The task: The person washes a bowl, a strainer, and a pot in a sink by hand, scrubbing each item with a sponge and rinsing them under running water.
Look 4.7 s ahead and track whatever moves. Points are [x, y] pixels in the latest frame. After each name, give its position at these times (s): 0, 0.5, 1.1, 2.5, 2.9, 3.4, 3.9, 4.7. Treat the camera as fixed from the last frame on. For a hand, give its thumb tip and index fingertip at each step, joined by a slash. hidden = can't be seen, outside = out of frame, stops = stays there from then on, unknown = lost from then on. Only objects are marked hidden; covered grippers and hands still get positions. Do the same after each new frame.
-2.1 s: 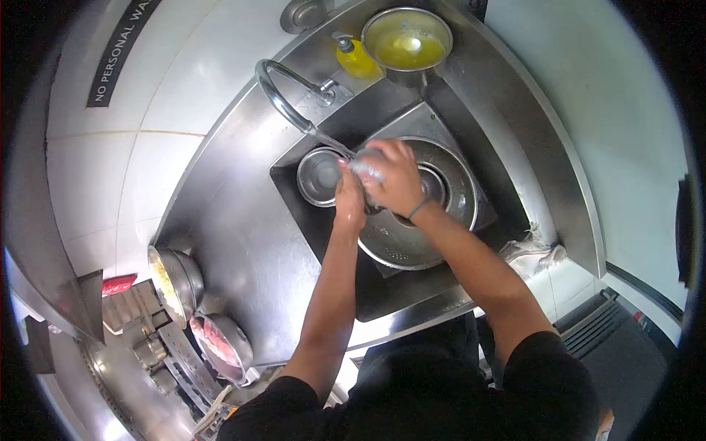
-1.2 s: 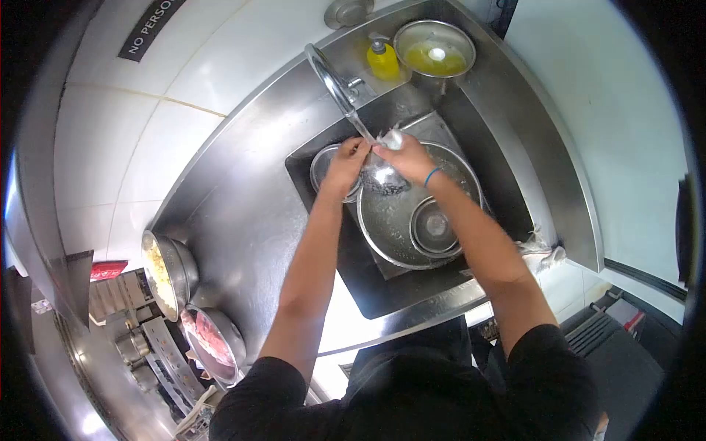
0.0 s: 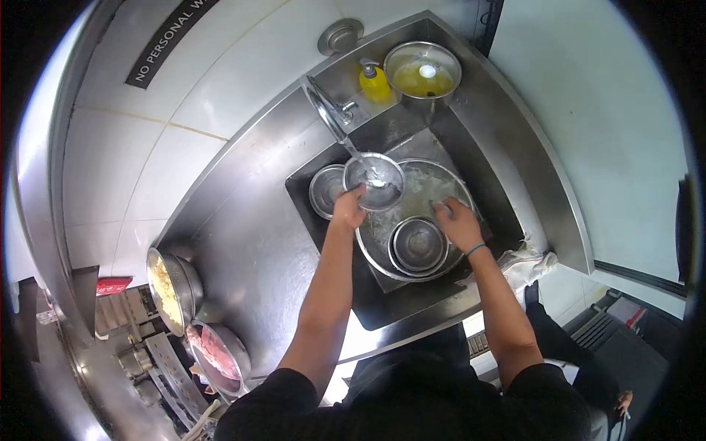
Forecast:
small steel bowl: [374, 181] [384, 197] [264, 199] stops
small steel bowl: [419, 245] [419, 245] [419, 245] [377, 182] [386, 184] [367, 190] [351, 177] [389, 166]
blue-green sponge: [439, 208] [444, 214] [450, 205] [390, 159] [387, 166] [368, 218] [381, 170] [475, 202]
left hand: [364, 185]/[363, 175] [363, 213]/[377, 181] [297, 216]/[275, 198] [359, 173]/[357, 176] [369, 177]/[373, 182] [369, 200]/[379, 200] [369, 180]/[373, 183] [372, 166]/[369, 158]
right hand: [437, 209]/[444, 204] [441, 212]/[447, 206] [448, 203]/[453, 198] [382, 181]/[381, 172] [386, 180]/[385, 173] [376, 227]/[372, 213] [378, 178]/[378, 173] [475, 205]/[476, 198]

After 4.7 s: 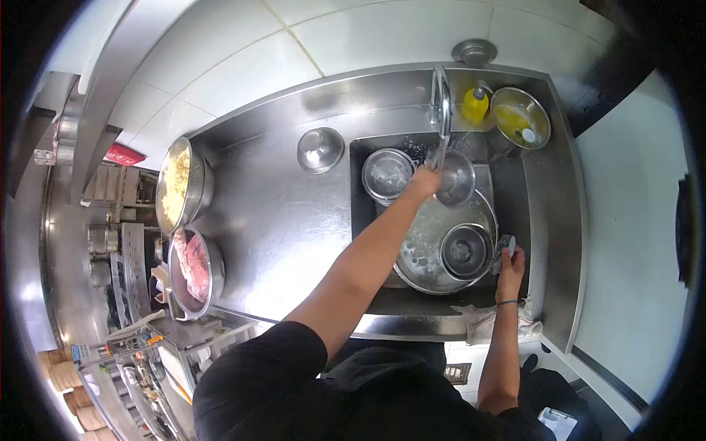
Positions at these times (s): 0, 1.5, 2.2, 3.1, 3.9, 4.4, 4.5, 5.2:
small steel bowl: [452, 179] [325, 153] stops
small steel bowl: [466, 251] [459, 232] [441, 201] [423, 192] [440, 186] [455, 164] [447, 170] [441, 192]
blue-green sponge: [506, 247] [517, 240] [462, 177] [425, 185] [456, 170] [479, 210] [491, 227] [500, 239]
left hand: [438, 171]/[437, 162] [472, 257]/[460, 247] [414, 183]/[434, 181] [419, 170]/[429, 178] [425, 176]/[429, 182] [435, 178]/[447, 150] [427, 186]/[439, 155] [423, 199]/[429, 173]
right hand: [506, 249]/[508, 244] [523, 240]/[516, 238] [466, 174]/[460, 173] [418, 186]/[430, 185] [454, 184]/[448, 175] [481, 212]/[483, 206] [491, 229]/[493, 222] [499, 240]/[501, 233]

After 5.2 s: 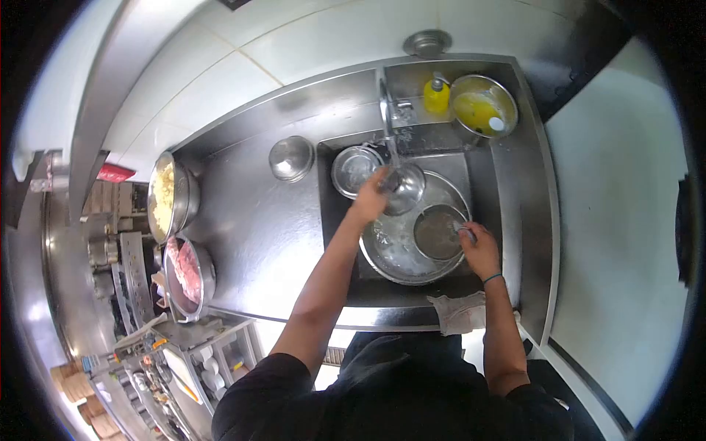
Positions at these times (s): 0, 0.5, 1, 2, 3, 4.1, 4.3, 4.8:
small steel bowl: [402, 187] [275, 148] [290, 159] [290, 159] [290, 159] [290, 159] [290, 159] hidden
small steel bowl: [356, 171] [356, 171] [358, 170] [388, 179] [384, 175] [408, 174] [407, 164] [290, 156]
blue-green sponge: [464, 232] [487, 110] [470, 95] [419, 160] [382, 197] [465, 228] [460, 225] [451, 231]
left hand: [385, 196]/[390, 170] [273, 162]/[272, 136] [356, 196]/[360, 177] [361, 161]/[386, 158] [370, 162]/[382, 166] [393, 174]/[397, 148] [387, 166]/[406, 140] [282, 174]/[280, 144]
right hand: [462, 233]/[467, 225] [484, 112]/[492, 101] [473, 102]/[475, 88] [420, 161]/[420, 157] [387, 205]/[385, 196] [461, 225]/[465, 218] [454, 223]/[458, 217] [446, 231]/[449, 224]

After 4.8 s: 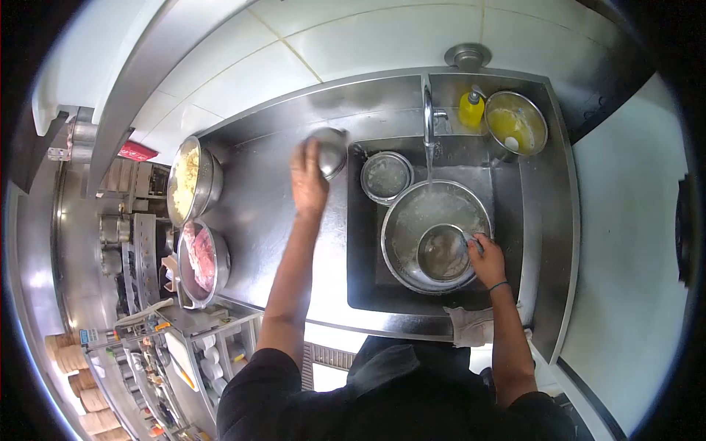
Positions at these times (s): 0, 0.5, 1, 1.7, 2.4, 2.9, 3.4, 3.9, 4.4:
small steel bowl: [387, 176] [387, 176] [393, 175] [434, 200] [429, 201] [415, 197] [440, 188] [435, 181] [423, 183]
blue-green sponge: [475, 244] [466, 244] [470, 251] [439, 163] [456, 203] [424, 209] [430, 214] [476, 246] [463, 242]
left hand: [315, 169]/[317, 139] [379, 196]/[386, 175] [396, 198]/[387, 181] [400, 168]/[422, 177] [416, 168]/[417, 182] [400, 183]/[407, 187] [417, 189]/[422, 169] [412, 194]/[430, 168] [408, 193]/[409, 182]
right hand: [471, 243]/[474, 236] [464, 245]/[467, 238] [474, 250]/[475, 244] [438, 173]/[436, 166] [439, 183]/[436, 190] [424, 225]/[426, 220] [424, 217]/[434, 217] [473, 245]/[478, 243] [464, 241]/[469, 237]

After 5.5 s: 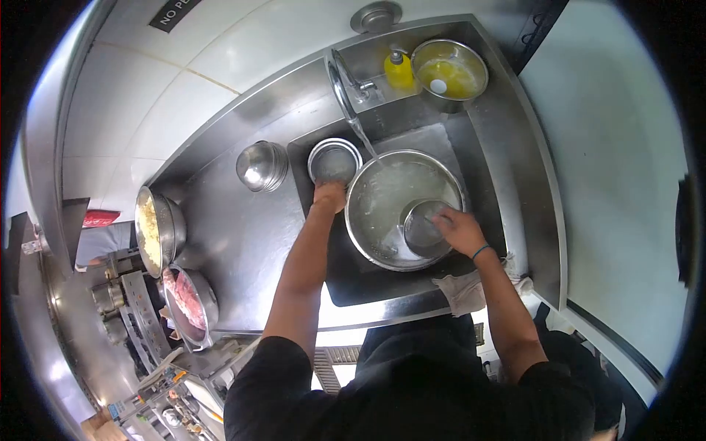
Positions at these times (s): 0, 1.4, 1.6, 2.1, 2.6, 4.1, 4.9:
small steel bowl: [334, 163] [373, 176] [362, 166] [372, 185] [365, 180] [252, 158] [258, 164]
straight-sided steel pot: [427, 228] [427, 228] [427, 228] [427, 228] [427, 228] [427, 228] [433, 206]
blue-green sponge: [439, 218] [385, 137] [379, 168] [400, 170] [387, 176] [440, 205] [456, 201]
left hand: [341, 189]/[343, 183] [336, 156]/[365, 154] [340, 159]/[356, 151] [351, 153]/[358, 163] [350, 167]/[359, 169] [247, 175]/[238, 145] [416, 251]/[421, 236]
right hand: [434, 221]/[441, 218] [389, 136]/[388, 133] [378, 178]/[385, 159] [378, 154]/[378, 160] [389, 198]/[388, 195] [440, 203]/[441, 198] [460, 197]/[460, 193]

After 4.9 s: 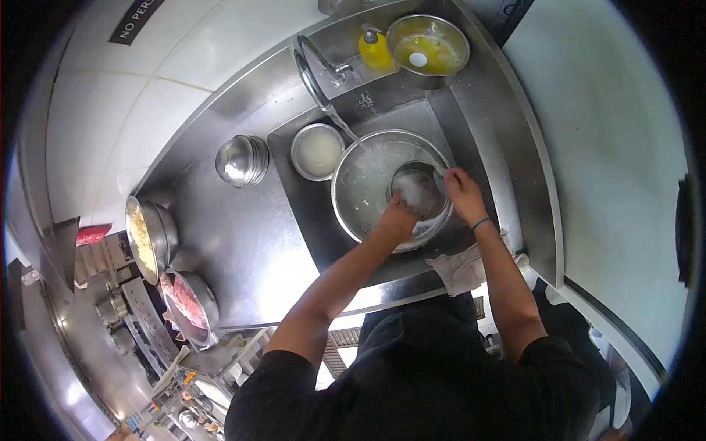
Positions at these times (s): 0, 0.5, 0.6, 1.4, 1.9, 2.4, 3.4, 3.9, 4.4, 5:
straight-sided steel pot: [417, 191] [387, 175] [377, 166] [381, 163] [430, 166] [397, 177] [386, 177] [370, 172] [385, 180] [376, 157]
blue-green sponge: [443, 180] [427, 39] [417, 42] [395, 112] [381, 125] [370, 137] [374, 205] [374, 199] [377, 191] [380, 180]
left hand: [406, 233]/[411, 217] [375, 172]/[374, 161] [366, 170]/[363, 158] [382, 164]/[372, 145] [366, 181]/[369, 158] [370, 155]/[372, 156] [363, 157]/[342, 149] [340, 164]/[347, 160] [359, 167]/[352, 158] [350, 150]/[348, 143]
right hand: [447, 175]/[448, 171] [425, 46]/[431, 28] [420, 48]/[424, 32] [392, 123]/[392, 102] [412, 141]/[399, 141] [375, 140]/[374, 126] [378, 210]/[373, 200] [383, 214]/[380, 197] [374, 197]/[373, 197] [378, 180]/[372, 173]

